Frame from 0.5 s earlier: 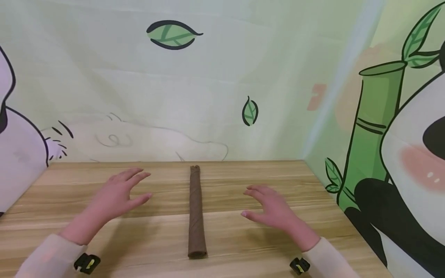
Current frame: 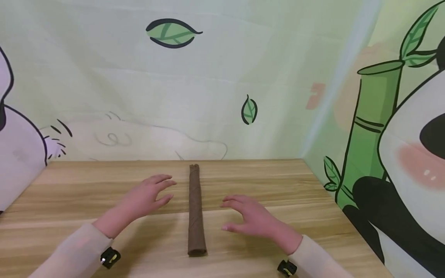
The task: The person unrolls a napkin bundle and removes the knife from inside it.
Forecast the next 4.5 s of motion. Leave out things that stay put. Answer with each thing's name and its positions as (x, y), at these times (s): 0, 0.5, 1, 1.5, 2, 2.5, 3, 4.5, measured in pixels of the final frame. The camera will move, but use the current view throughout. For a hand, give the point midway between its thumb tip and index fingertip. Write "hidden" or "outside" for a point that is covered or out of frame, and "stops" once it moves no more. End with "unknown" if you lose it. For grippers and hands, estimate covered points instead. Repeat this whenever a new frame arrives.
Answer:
left hand: (176, 185) (188, 191) (193, 198) stops
right hand: (219, 210) (206, 217) (200, 213) (198, 206) (199, 208) (201, 208) (201, 213) (227, 227)

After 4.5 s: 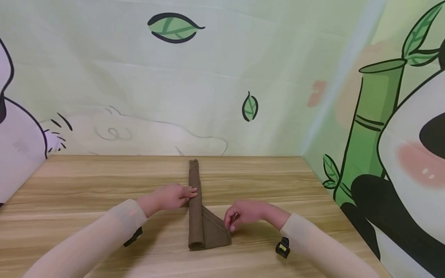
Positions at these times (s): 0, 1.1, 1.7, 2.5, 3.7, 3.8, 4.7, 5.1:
left hand: (193, 191) (190, 194) (197, 206) (206, 212) (190, 213) (195, 214) (182, 220) (191, 220)
right hand: (226, 222) (230, 225) (215, 228) (217, 227) (227, 226) (227, 226) (235, 224) (237, 224)

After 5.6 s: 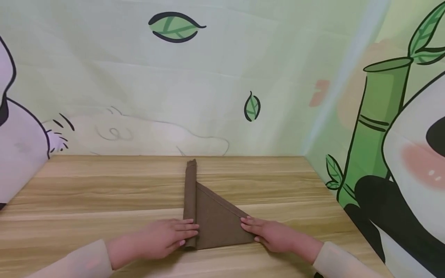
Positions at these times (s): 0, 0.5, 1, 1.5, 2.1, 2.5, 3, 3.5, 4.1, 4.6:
left hand: (193, 228) (181, 229) (173, 228) (193, 227) (192, 227) (189, 226) (179, 225) (193, 230) (176, 227) (180, 226)

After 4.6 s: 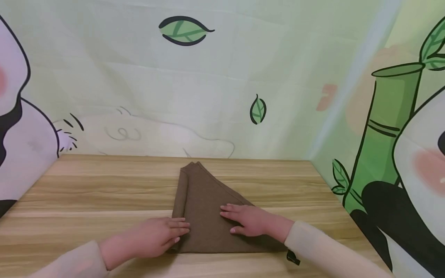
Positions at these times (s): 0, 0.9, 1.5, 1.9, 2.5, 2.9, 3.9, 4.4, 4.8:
iridescent purple table knife: hidden hidden hidden hidden hidden (175, 183) (170, 185) (165, 188) (166, 188)
left hand: (186, 227) (182, 228) (177, 228) (186, 229) (173, 228) (169, 226) (168, 222) (161, 221) (173, 220)
right hand: (223, 215) (211, 217) (216, 218) (209, 216) (213, 218) (214, 218) (205, 213) (207, 214) (200, 212)

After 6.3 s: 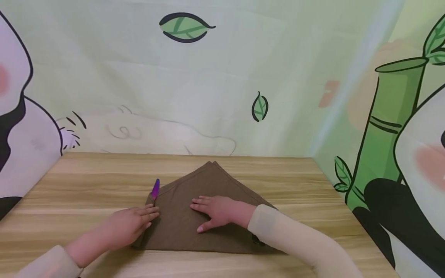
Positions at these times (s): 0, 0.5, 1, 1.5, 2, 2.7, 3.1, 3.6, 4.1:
iridescent purple table knife: (155, 191) (155, 190) (148, 193) (144, 199) (143, 200) (139, 200) (134, 200) (130, 202) (124, 202)
left hand: (158, 214) (158, 220) (146, 217) (147, 218) (144, 222) (136, 220) (131, 219) (130, 225) (123, 227)
right hand: (194, 212) (180, 215) (180, 215) (175, 213) unknown

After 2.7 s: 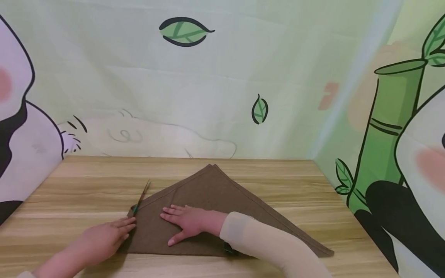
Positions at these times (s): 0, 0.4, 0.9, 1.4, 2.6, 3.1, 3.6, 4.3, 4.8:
iridescent purple table knife: (139, 203) (135, 203) (131, 205) (124, 205) (118, 206) (114, 205) (107, 207) (106, 207) (103, 207)
left hand: (136, 223) (131, 222) (130, 229) (123, 231) (114, 235) (109, 233) (101, 235) (105, 239) (97, 239)

